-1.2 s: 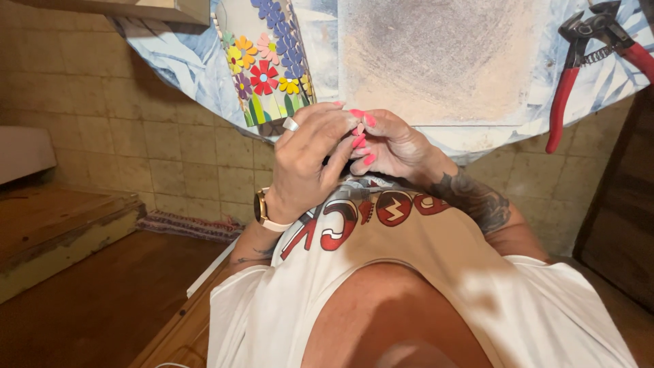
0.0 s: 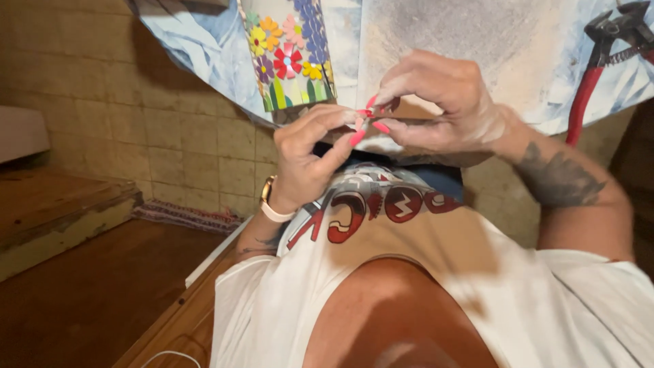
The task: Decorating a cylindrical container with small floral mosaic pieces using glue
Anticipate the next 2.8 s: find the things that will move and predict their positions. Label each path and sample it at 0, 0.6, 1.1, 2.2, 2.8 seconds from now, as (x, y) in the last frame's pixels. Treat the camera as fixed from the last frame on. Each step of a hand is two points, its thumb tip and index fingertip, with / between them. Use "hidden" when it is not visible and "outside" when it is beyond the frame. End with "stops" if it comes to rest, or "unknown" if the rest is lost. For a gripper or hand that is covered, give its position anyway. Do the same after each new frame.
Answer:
small mosaic piece: (366, 116) (366, 117) (362, 68) hidden hidden
left hand: (359, 131)/(357, 118) (368, 128)/(363, 114) (358, 110)/(354, 88) (282, 66)/(277, 61) (276, 68)/(274, 61)
right hand: (374, 120)/(376, 99) (390, 127)/(372, 114) (368, 66)/(370, 59) outside (297, 6)/outside

